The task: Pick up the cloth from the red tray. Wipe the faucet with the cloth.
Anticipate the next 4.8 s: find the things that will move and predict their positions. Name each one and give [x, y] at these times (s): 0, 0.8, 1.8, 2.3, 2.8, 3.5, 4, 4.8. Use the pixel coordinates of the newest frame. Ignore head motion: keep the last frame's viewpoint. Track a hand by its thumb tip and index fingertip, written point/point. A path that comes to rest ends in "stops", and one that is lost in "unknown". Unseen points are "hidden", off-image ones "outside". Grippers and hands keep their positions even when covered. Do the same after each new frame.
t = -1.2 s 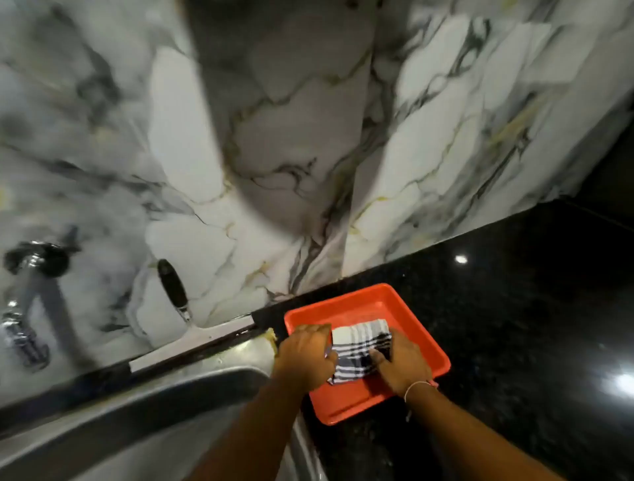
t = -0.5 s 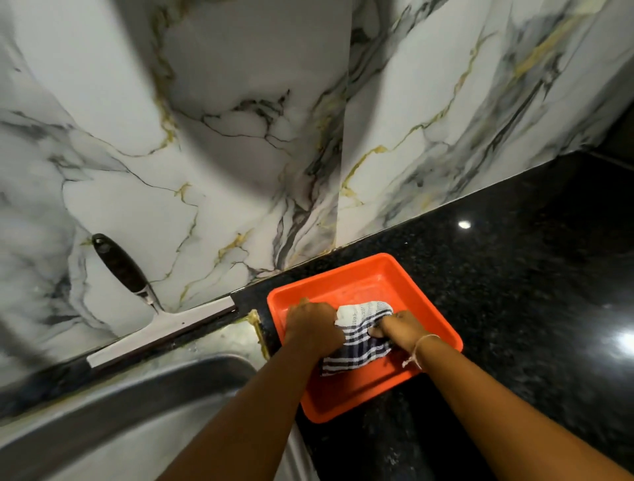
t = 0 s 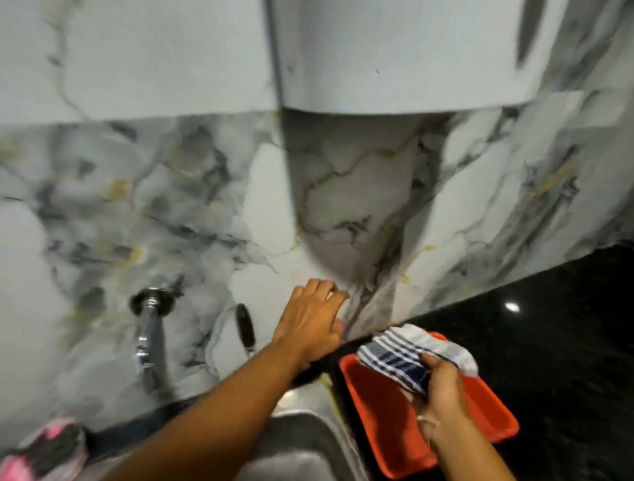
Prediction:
white and navy striped cloth: [413, 357] [145, 307] [119, 308] [124, 312] [115, 330] [118, 344] [116, 314] [123, 340]
left hand: [337, 325]/[345, 296] [76, 217]/[97, 172] stops
right hand: [415, 358]/[399, 343] [154, 295]/[121, 311] [76, 356]/[104, 330] [91, 372]/[117, 346] [137, 305]/[106, 326] [139, 322]/[124, 335] [94, 366]/[97, 345] [102, 409]/[135, 386]

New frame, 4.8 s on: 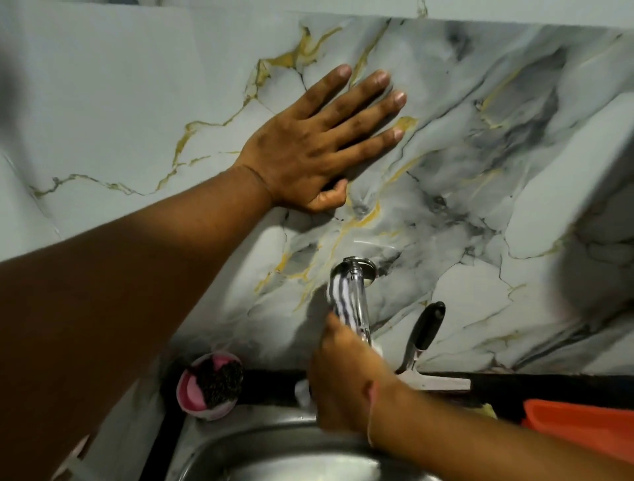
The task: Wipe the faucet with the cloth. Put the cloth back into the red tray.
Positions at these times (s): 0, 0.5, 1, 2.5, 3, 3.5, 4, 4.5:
white and navy striped cloth: [342, 315] [336, 347] [350, 277] [345, 345] [337, 312] [435, 419] outside outside
left hand: [356, 163]/[400, 106] [357, 162]/[400, 104] [356, 161]/[399, 105] [356, 165]/[399, 107] [355, 164]/[398, 107] [423, 252]/[417, 170] outside outside/[599, 464]
right hand: [321, 388]/[353, 374] [370, 315]/[345, 316] [337, 285]/[360, 258] [364, 309]/[340, 316] [369, 292]/[340, 298] [456, 395]/[428, 398] outside outside

